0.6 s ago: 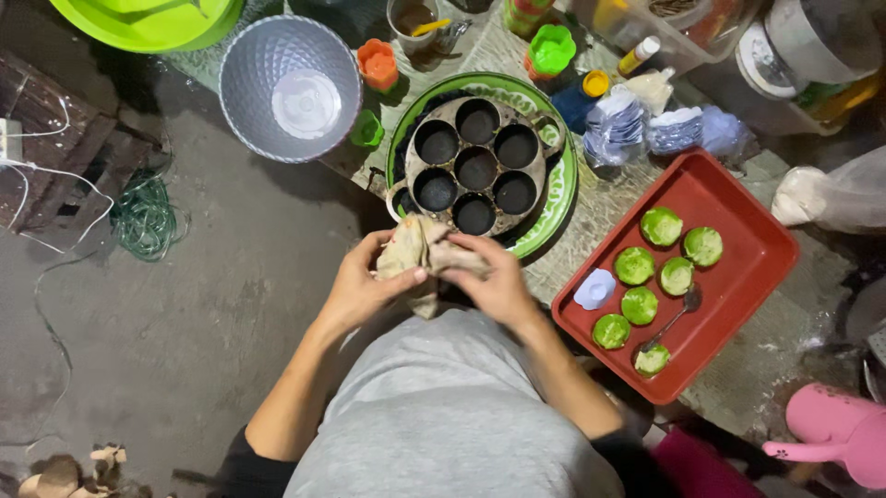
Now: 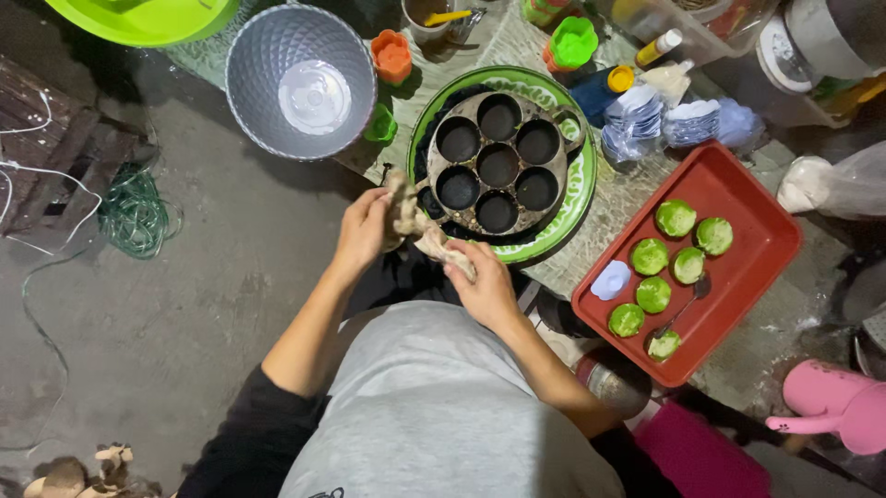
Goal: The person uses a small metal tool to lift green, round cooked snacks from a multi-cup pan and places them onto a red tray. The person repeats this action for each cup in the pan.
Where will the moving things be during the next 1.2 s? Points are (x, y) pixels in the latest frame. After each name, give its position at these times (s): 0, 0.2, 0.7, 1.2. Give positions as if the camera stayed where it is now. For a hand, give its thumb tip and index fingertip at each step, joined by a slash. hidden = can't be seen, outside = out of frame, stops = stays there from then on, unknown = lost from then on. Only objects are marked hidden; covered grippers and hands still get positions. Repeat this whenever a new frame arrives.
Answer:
left hand: (385, 200)/(387, 191) (412, 203)/(394, 184) (414, 196)/(380, 187) (430, 210)/(402, 215)
right hand: (449, 267)/(451, 244) (465, 261)/(470, 242) (492, 282)/(493, 271) (520, 300)/(518, 288)

